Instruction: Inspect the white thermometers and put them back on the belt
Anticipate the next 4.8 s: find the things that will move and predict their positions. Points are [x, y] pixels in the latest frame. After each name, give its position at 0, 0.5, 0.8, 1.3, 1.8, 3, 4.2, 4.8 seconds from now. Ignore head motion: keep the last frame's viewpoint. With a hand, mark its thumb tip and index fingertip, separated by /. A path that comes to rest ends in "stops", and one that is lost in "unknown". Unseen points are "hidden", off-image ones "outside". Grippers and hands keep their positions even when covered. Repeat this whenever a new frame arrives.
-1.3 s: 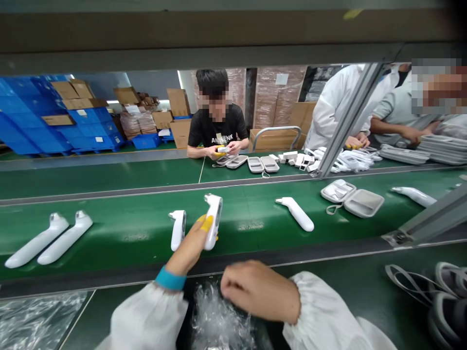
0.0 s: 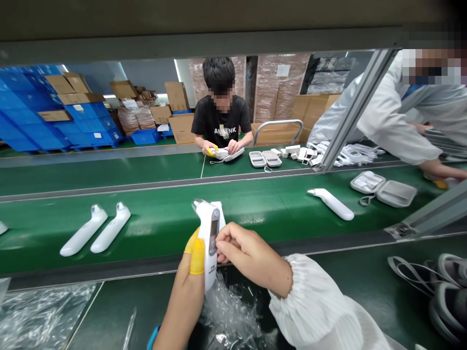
white ear thermometer: [209, 243] [171, 215] [359, 207] stops
white ear thermometer: [112, 228] [112, 228] [112, 228] [196, 235] [217, 245] [194, 206] [279, 212] [279, 212]
white ear thermometer: [85, 231] [85, 231] [85, 231] [85, 231] [85, 231] [85, 231] [212, 252] [211, 253]
left hand: [202, 239]/[205, 229] [185, 217]/[181, 213] [172, 216]/[159, 214] [192, 228]/[203, 230] [210, 243]/[211, 231] [203, 214]/[200, 209] [207, 249]/[209, 234] [208, 247]/[208, 234]
right hand: [218, 248]/[219, 251] [225, 303]/[222, 300] [226, 303]/[228, 308] [213, 242]/[210, 242] [212, 253]/[225, 246] [223, 316]/[218, 308] [209, 264]/[227, 255] [213, 256]/[225, 254]

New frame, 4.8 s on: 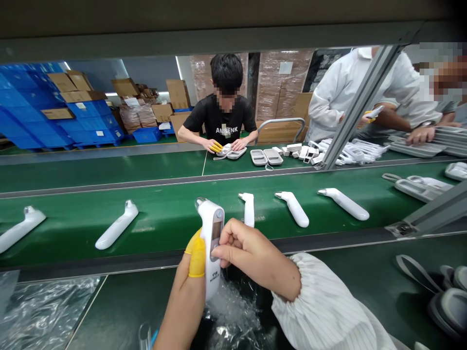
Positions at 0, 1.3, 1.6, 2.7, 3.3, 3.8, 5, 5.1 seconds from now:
white ear thermometer: [212, 248] [217, 147] [217, 147] [217, 147] [217, 147] [217, 147] hidden hidden
white ear thermometer: [117, 226] [169, 216] [204, 247] [206, 235] [189, 224] [172, 210] hidden hidden
white ear thermometer: [22, 229] [22, 229] [22, 229] [22, 229] [22, 229] [22, 229] [216, 240] [217, 240]
left hand: [208, 242]/[209, 230] [169, 213]/[174, 211] [201, 237]/[212, 239] [204, 244]/[205, 229] [191, 235]/[189, 223] [180, 211]/[176, 211] [211, 239]/[213, 224] [211, 239]/[212, 225]
right hand: [213, 251]/[225, 249] [218, 265]/[218, 275] [209, 252]/[214, 250] [220, 255]/[220, 262] [174, 340]/outside [222, 315]/[212, 329] [216, 250]/[229, 247] [215, 251]/[229, 246]

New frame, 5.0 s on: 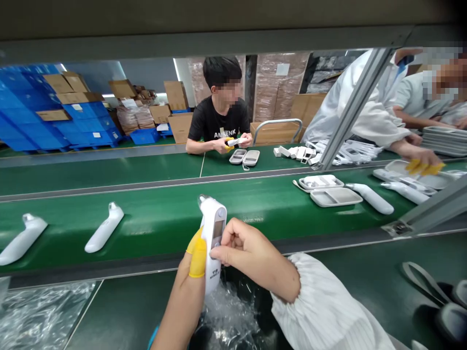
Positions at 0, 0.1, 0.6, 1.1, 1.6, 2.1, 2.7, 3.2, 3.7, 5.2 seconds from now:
white ear thermometer: [212, 243] [214, 244] [211, 246] [189, 234] [355, 205] stops
white ear thermometer: [105, 228] [105, 228] [105, 228] [105, 228] [148, 222] [192, 244] [205, 248] [197, 238] [181, 211] [294, 209]
white ear thermometer: [23, 239] [23, 239] [23, 239] [23, 239] [23, 239] [23, 239] [23, 239] [23, 239] [23, 239] [199, 251]
left hand: [208, 242]/[210, 227] [207, 243]/[209, 227] [208, 242]/[212, 228] [187, 231]/[186, 218] [177, 214]/[161, 209] [192, 233]/[206, 230] [203, 245]/[205, 229] [198, 243]/[199, 227] [192, 217]/[184, 211] [203, 244]/[204, 230]
right hand: [212, 254]/[226, 250] [212, 254]/[226, 250] [211, 250]/[225, 247] [236, 243]/[233, 248] [225, 310]/[232, 322] [203, 245]/[205, 245] [205, 255]/[218, 252] [213, 251]/[214, 256] [225, 318]/[221, 311] [203, 256]/[218, 247]

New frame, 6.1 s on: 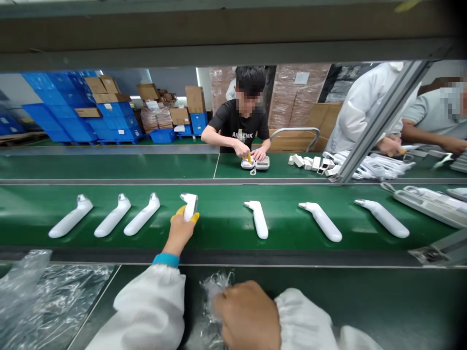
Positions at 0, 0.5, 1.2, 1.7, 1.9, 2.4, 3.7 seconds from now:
white ear thermometer: [190, 206] [240, 208] stops
white ear thermometer: [142, 215] [160, 208] [249, 236] [233, 241] [227, 239] [195, 211] [239, 206]
white ear thermometer: [113, 216] [113, 216] [113, 216] [113, 216] [113, 216] [113, 216] [227, 239]
left hand: [196, 214]/[189, 208] [167, 209]/[161, 209] [221, 243]/[220, 228] [220, 243]/[218, 228] [213, 238]/[214, 227] [202, 212]/[199, 206] [221, 237]/[222, 224]
right hand: [231, 318]/[226, 316] [227, 288]/[228, 297] [223, 251]/[236, 245] [223, 251]/[236, 245] [228, 247]/[231, 249] [236, 292]/[233, 291] [226, 245]/[237, 241]

